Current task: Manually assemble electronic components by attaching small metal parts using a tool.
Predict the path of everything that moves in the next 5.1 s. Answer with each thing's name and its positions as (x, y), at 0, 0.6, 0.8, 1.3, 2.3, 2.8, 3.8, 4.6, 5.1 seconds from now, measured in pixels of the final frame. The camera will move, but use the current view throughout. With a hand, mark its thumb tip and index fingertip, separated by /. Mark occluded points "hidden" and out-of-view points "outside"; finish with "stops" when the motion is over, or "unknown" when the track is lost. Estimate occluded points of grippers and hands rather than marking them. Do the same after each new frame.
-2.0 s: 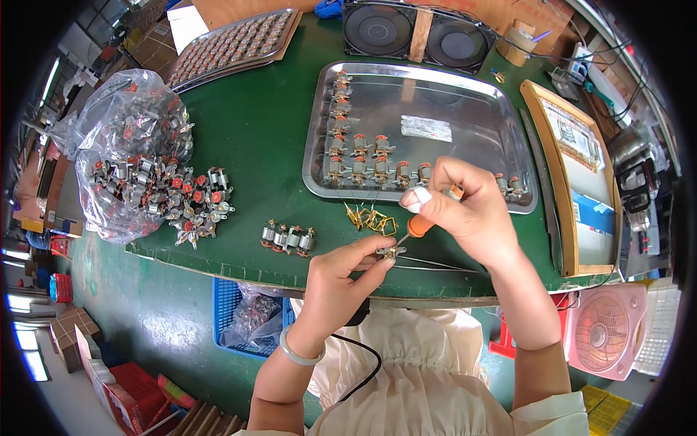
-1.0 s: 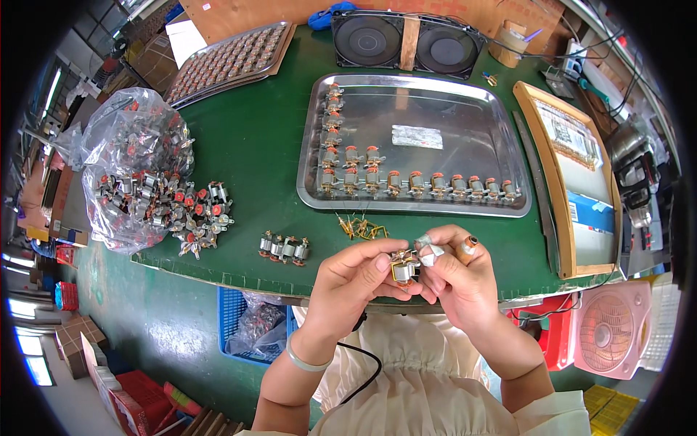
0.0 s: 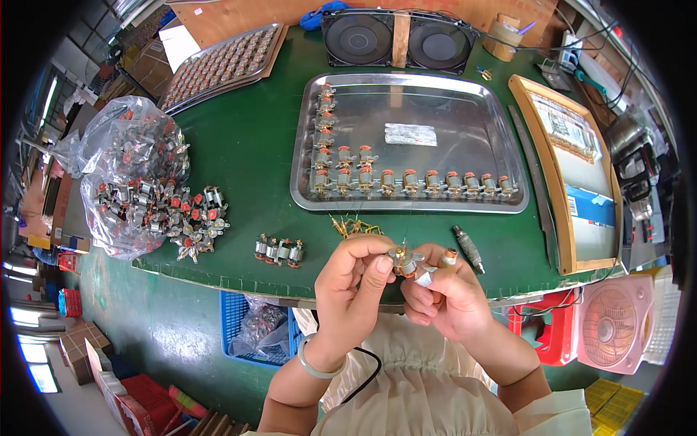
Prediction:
orange-handled screwdriver: (443, 272) (451, 280) (449, 280) (428, 273) (455, 258) (436, 263) (401, 172) (312, 288) (362, 275)
small metal motor with orange cap: (404, 262) (404, 256) (403, 258) (371, 241) (391, 249) (383, 243) (386, 164) (388, 158) (388, 158)
small metal motor with orange cap: (296, 254) (296, 254) (296, 254) (296, 254) (296, 254) (296, 254) (296, 254) (293, 262) (319, 258)
metal tweezers: hidden hidden hidden (404, 264) (438, 287) (411, 252) (430, 262) stops
left hand: (388, 261)/(390, 247) (387, 261)/(386, 251) (382, 263)/(383, 246) (355, 250)/(356, 240) (390, 271)/(374, 248) (383, 264)/(365, 240) (275, 254)/(278, 241) (286, 269)/(277, 239) (319, 269)/(311, 243)
right hand: (420, 272)/(409, 266) (417, 276)/(416, 254) (413, 280)/(417, 257) (433, 272)/(430, 254) (435, 275)/(414, 282) (425, 264)/(422, 242) (397, 181)/(385, 166) (309, 274)/(277, 244) (347, 270)/(328, 241)

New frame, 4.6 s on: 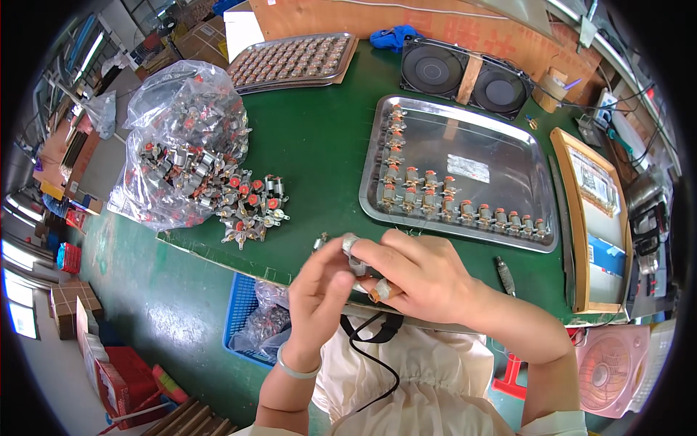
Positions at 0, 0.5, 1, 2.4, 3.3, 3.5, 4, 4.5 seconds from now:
orange-handled screwdriver: (378, 292) (427, 286) (435, 284) (468, 257) (506, 275) (509, 277) (512, 286) (508, 280)
small metal motor with orange cap: (358, 265) (386, 265) (408, 265) (424, 260) (423, 259) (432, 263) (447, 278) (444, 293)
left hand: (347, 271)/(343, 241) (381, 275)/(379, 250) (397, 270)/(398, 256) (417, 263)/(414, 252) (418, 262)/(412, 232) (426, 268)/(422, 237) (441, 283)/(437, 250) (437, 296)/(433, 264)
right hand: (371, 279)/(356, 245) (410, 280)/(404, 250) (423, 282)/(426, 263) (441, 267)/(438, 230) (499, 278)/(510, 254) (501, 278)/(509, 260) (504, 286)/(514, 273) (501, 280)/(511, 270)

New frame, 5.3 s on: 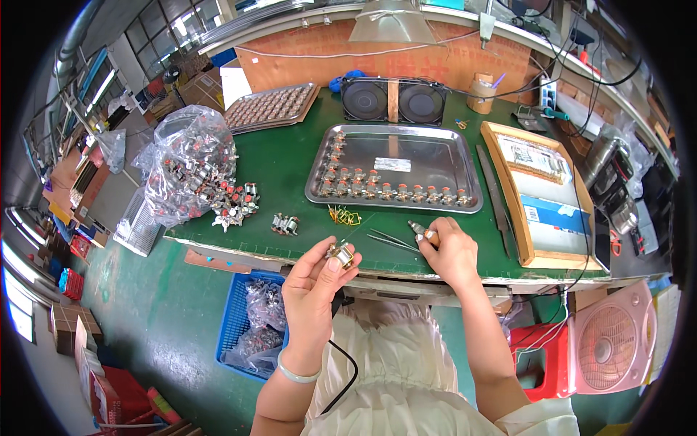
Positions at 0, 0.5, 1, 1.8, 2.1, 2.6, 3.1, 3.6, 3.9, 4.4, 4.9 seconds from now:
orange-handled screwdriver: (432, 238) (434, 237) (436, 239) (428, 236) (426, 236) (435, 240) (413, 290) (411, 249) (406, 243) (428, 241) (435, 226)
small metal motor with orange cap: (337, 247) (328, 259) (341, 244) (326, 249) (343, 258) (358, 258) (357, 240) (351, 223) (343, 220) (346, 212) (351, 213)
grey tape-wrapped tool: (420, 231) (420, 230) (422, 232) (416, 227) (414, 228) (422, 230) (389, 265) (379, 247) (371, 245) (412, 231) (411, 212)
right hand: (427, 239)/(436, 233) (426, 238)/(436, 232) (428, 239)/(437, 234) (423, 239)/(433, 232) (422, 240)/(432, 232) (429, 243)/(439, 234) (399, 278)/(406, 261) (387, 255)/(385, 261) (380, 251)/(382, 255) (419, 245)/(426, 233) (441, 207)/(429, 218)

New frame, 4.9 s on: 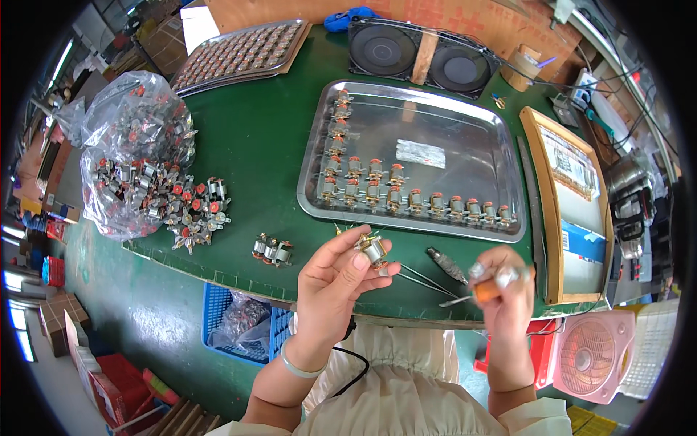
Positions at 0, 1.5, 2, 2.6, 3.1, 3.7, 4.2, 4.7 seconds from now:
orange-handled screwdriver: (488, 290) (417, 292) (419, 293) (448, 251) (428, 243) (426, 243) (426, 239) (430, 246)
small metal motor with orange cap: (372, 251) (365, 247) (369, 254) (391, 279) stops
left hand: (360, 255)/(365, 226) (355, 257)/(349, 225) (361, 264)/(353, 231) (385, 291)/(391, 265) stops
right hand: (503, 272)/(477, 266) (429, 289)/(408, 281) (440, 286)/(425, 286) (440, 264)/(461, 208) (428, 251)/(438, 201) (428, 261)/(416, 207) (434, 247)/(427, 195) (419, 248)/(437, 233)

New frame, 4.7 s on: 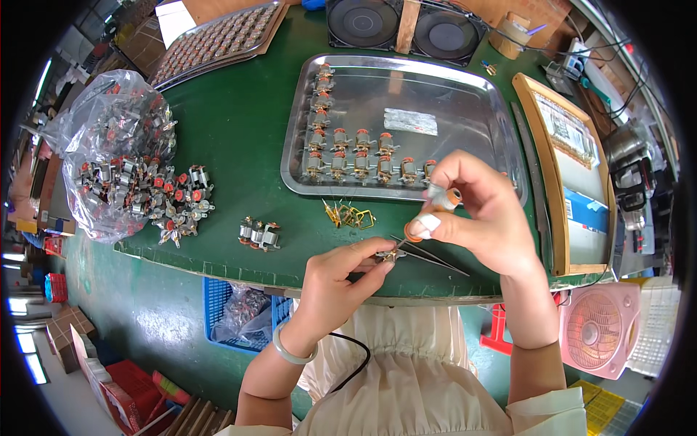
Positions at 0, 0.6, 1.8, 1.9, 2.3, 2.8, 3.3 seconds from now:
orange-handled screwdriver: (431, 216) (463, 258) (454, 262) (454, 261) (450, 272) (425, 263) (456, 288)
small metal motor with orange cap: (390, 255) (395, 250) (407, 244) (406, 243) (402, 240) (386, 225) (391, 224)
metal tweezers: (432, 258) hidden hidden hidden hidden (406, 245) (421, 250)
left hand: (386, 265)/(389, 241) (374, 247)/(388, 223) (392, 247)/(391, 232) (390, 245)/(389, 231) (383, 242)/(384, 225) (366, 231)/(367, 217) (383, 243)/(375, 229)
right hand: (418, 218)/(438, 201) (422, 259)/(419, 248) (419, 259)/(405, 243) (417, 260)/(404, 242) (408, 261)/(421, 240) (434, 259)/(436, 233) (435, 266)/(432, 247)

